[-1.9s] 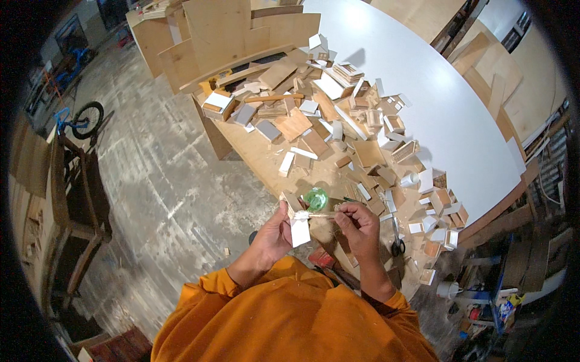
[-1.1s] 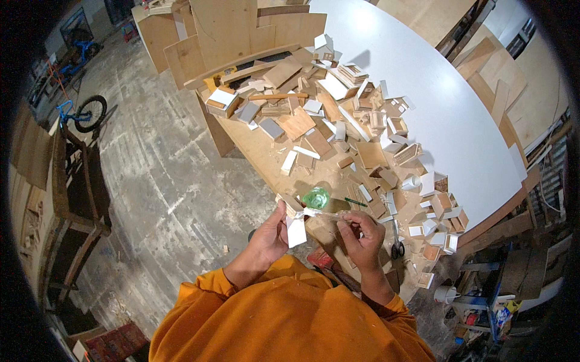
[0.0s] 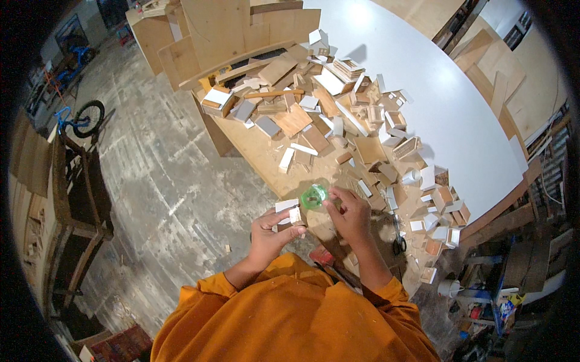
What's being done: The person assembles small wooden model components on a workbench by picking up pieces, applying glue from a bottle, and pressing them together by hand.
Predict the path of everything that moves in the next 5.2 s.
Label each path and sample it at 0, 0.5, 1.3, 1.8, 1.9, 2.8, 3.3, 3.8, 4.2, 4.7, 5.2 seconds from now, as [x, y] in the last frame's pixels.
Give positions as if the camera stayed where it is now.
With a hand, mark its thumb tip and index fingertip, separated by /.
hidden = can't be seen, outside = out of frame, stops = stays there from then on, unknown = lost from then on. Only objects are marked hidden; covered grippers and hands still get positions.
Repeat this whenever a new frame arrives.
long white notched panel: [288, 214] [313, 222] [293, 240] [295, 244] [294, 243] [297, 242] [300, 241] [298, 243] [299, 243] [342, 257] [389, 233]
left hand: [301, 229]/[298, 210] [320, 242]/[318, 220] [297, 242]/[302, 236] [298, 247]/[302, 241] [298, 247]/[302, 242] [300, 245]/[305, 241] [302, 245]/[307, 241] [301, 245]/[306, 242] [301, 246]/[306, 243] [325, 271]/[343, 243] [345, 227]/[350, 203]
right hand: [325, 205]/[331, 193] [329, 236]/[338, 223] [373, 249]/[382, 241] [373, 247]/[381, 240] [373, 247]/[381, 240] [370, 248]/[381, 239] [368, 245]/[375, 237] [366, 246]/[375, 238] [366, 246]/[376, 238] [360, 271]/[366, 258] [399, 242]/[398, 235]

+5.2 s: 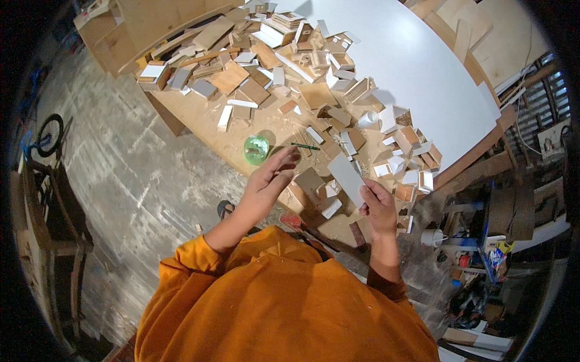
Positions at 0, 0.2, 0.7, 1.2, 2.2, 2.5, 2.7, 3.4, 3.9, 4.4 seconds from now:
long white notched panel: [348, 179] [340, 180] [340, 183] [338, 184] [333, 188] stops
left hand: [291, 176]/[294, 149] [312, 164]/[310, 142] [323, 165]/[322, 149] [321, 167]/[322, 151] [319, 172]/[320, 155] stops
right hand: [361, 188]/[359, 181] [354, 187]/[353, 179] [353, 190]/[352, 182] [351, 191]/[350, 184] [345, 194]/[345, 187] stops

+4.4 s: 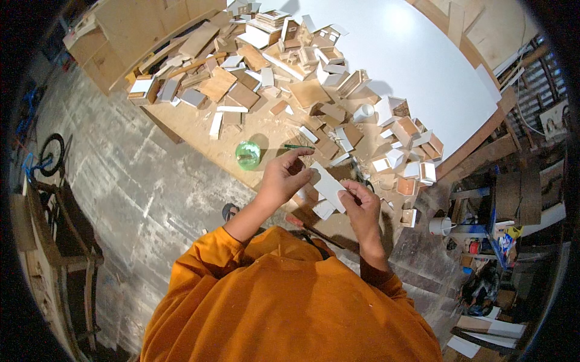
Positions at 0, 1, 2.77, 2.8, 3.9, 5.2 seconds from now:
long white notched panel: [328, 186] [331, 185] [329, 181] [330, 183] [330, 183] [341, 160]
white-roofed wooden model house: [315, 203] [315, 203] [315, 203] [315, 203] [315, 203] [322, 179]
left hand: [311, 172]/[312, 154] [280, 204]/[285, 198] [291, 217]/[296, 210] [290, 217]/[295, 210] [289, 219]/[292, 211] [281, 219]/[284, 212]
right hand: [340, 194]/[341, 185] [347, 192]/[344, 179] [344, 190]/[343, 181] [350, 189]/[350, 179] [310, 221]/[330, 194] [325, 206]/[334, 183]

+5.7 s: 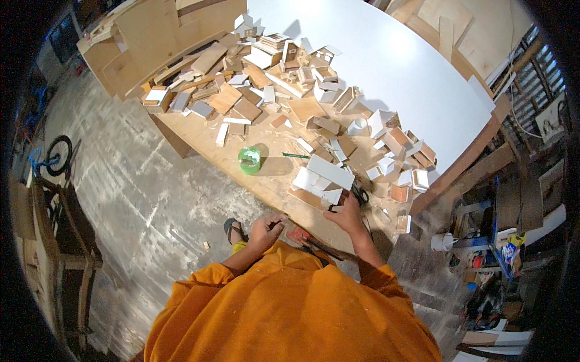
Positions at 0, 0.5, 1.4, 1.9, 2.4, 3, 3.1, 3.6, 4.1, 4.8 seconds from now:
narrow brown plywood piece: hidden hidden hidden hidden hidden hidden [334, 163] [319, 155] [356, 164] [355, 193]
left hand: [281, 225]/[283, 218] [280, 219]/[282, 213] [308, 172]/[302, 178] [307, 172]/[302, 178] [304, 170]/[300, 177] [263, 227]/[263, 232] [261, 230]/[262, 234] [250, 230]/[251, 234] [257, 226]/[258, 230] [259, 225]/[260, 228]
right hand: [324, 213]/[332, 193] [332, 210]/[338, 193] [334, 183]/[334, 175] [333, 184]/[334, 177] [336, 179]/[338, 169] [343, 164]/[344, 161] [335, 164]/[337, 159] [322, 164]/[328, 153] [363, 173]/[352, 168] [344, 208]/[350, 192]

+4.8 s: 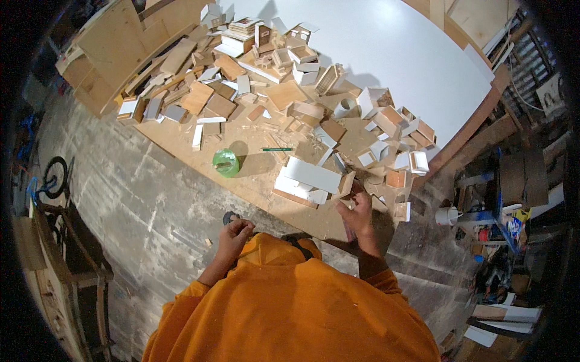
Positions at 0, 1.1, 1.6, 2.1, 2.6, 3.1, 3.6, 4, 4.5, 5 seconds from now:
narrow brown plywood piece: [346, 185] [342, 186] [343, 186] [351, 202] hidden hidden hidden hidden hidden hidden
rectangular brown plywood panel: hidden hidden hidden hidden [356, 180] [349, 180] [349, 175] [369, 184] [347, 239] [318, 246]
left hand: [249, 226]/[251, 228] [250, 223]/[251, 226] [248, 223]/[251, 227] [249, 223]/[252, 227] [256, 224]/[257, 227] [261, 215]/[262, 213] [270, 228]/[268, 234] [289, 236]/[289, 241] [347, 247]/[357, 222] [323, 251]/[331, 229]
right hand: [336, 202]/[341, 183] [330, 202]/[336, 183] [330, 204]/[336, 186] [340, 199]/[349, 191] [345, 188]/[353, 180] [357, 184]/[364, 167] [341, 188]/[356, 182] [373, 195]/[365, 191] [352, 250]/[334, 240] [324, 243]/[307, 241]

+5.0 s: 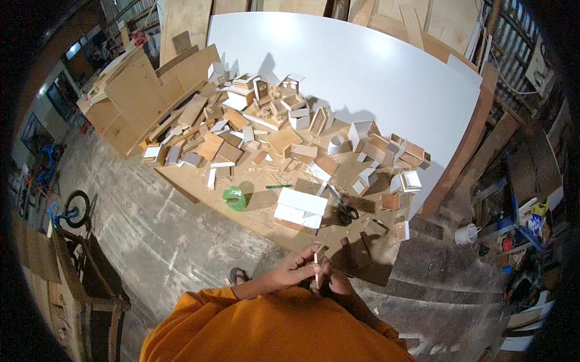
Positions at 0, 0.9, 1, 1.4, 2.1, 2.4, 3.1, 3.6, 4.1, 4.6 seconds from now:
rectangular brown plywood panel: [318, 267] [185, 248] [185, 246] [196, 230] [201, 209] [194, 194] [178, 191] [176, 193] stops
small white wooden tile: [218, 126] [218, 126] [218, 126] [218, 126] [218, 126] [218, 126] [265, 130] [258, 131] hidden hidden
white square panel: hidden hidden hidden hidden hidden hidden [253, 150] [253, 150] [257, 145] [268, 133]
left hand: [318, 267]/[326, 249] [180, 239]/[193, 233] [179, 235]/[193, 231] [190, 221]/[208, 218] [200, 205]/[212, 198] [193, 199]/[203, 190] [178, 196]/[185, 185] [176, 198]/[183, 187] stops
right hand: [324, 265]/[310, 266] [218, 259]/[214, 257] [219, 262]/[216, 258] [230, 247]/[227, 240] [213, 212]/[212, 214] [216, 142]/[225, 139] [269, 140]/[281, 130] [258, 141]/[266, 134] [252, 138]/[258, 130] [267, 122]/[269, 118]

